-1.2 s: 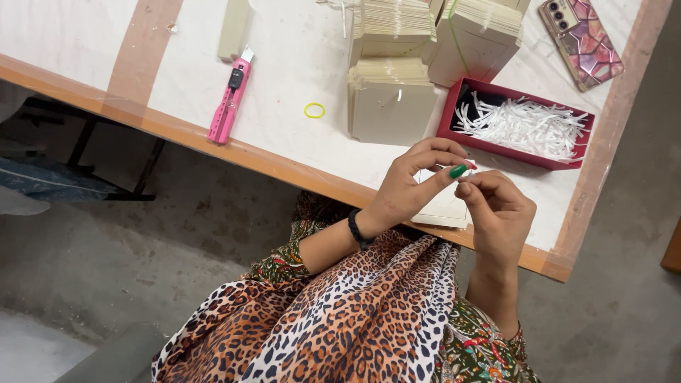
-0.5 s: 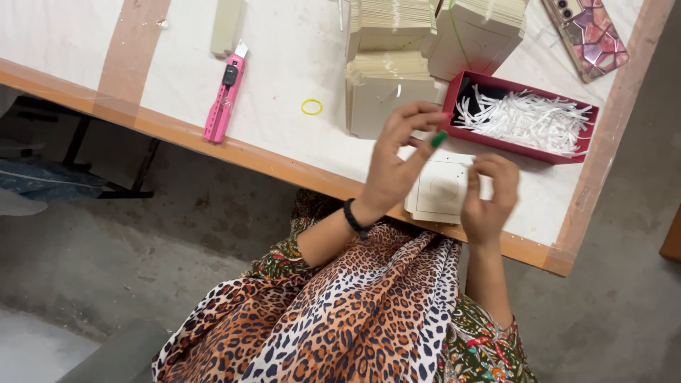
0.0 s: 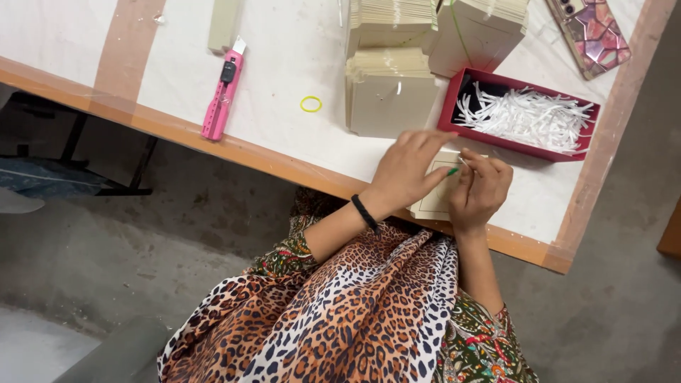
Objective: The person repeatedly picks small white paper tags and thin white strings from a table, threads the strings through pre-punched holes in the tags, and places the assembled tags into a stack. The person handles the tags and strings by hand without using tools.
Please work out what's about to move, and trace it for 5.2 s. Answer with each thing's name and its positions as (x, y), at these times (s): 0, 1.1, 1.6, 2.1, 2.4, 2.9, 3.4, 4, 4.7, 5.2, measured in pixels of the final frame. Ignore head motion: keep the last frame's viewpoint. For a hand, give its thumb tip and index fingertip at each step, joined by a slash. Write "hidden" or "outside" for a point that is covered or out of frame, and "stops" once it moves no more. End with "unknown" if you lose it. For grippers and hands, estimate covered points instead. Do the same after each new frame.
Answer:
cream paper tag: (439, 185) (482, 179) (489, 177) (487, 163) (486, 132) (484, 125) (474, 125) (495, 165) (504, 157) (477, 139)
thin white string: (464, 162) (482, 182) hidden hidden hidden hidden hidden (479, 185) (484, 188) (485, 191)
left hand: (447, 169)/(453, 133) (466, 182)/(474, 167) (468, 183)/(475, 168) (468, 198)/(488, 191) (463, 196)/(485, 190) (483, 179)/(478, 165) (477, 176)/(470, 168) (464, 171)/(463, 168) (475, 188)/(476, 182) (473, 185)/(469, 176)
right hand: (464, 162)/(468, 159) (484, 185)/(489, 184) (495, 179)/(502, 179) (501, 184)/(506, 179) (504, 192)/(503, 184) (491, 184)/(490, 180) (481, 185)/(482, 184) (488, 192)/(497, 180) (492, 191)/(496, 187) (471, 199)/(487, 189)

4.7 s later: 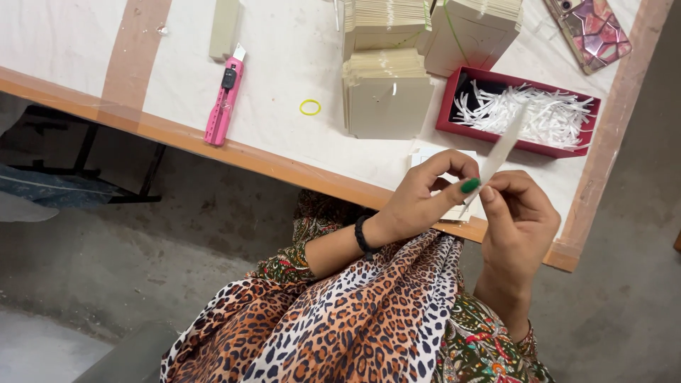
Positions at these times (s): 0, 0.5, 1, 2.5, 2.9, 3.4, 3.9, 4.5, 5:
cream paper tag: (498, 154) (468, 137) (434, 135) (385, 121) stops
thin white string: (478, 186) (477, 189) hidden (385, 105) stops
thin white string: hidden hidden hidden hidden (465, 187) (467, 186) (467, 171) (457, 169) (460, 162)
left hand: (470, 186)/(472, 179) (467, 183)/(464, 174) (435, 188)/(427, 178) (455, 182)/(476, 182) (447, 201)/(463, 203) (455, 193)/(460, 179) (455, 179)/(452, 138) (431, 144)/(430, 112) (445, 167)/(450, 133)
right hand: (488, 188)/(492, 184) (466, 198)/(482, 187) (468, 134)/(476, 134) (490, 162)/(488, 161) (480, 182)/(469, 173) (460, 188)/(462, 178) (455, 186)/(461, 176) (448, 162)/(452, 158) (459, 163)/(462, 156)

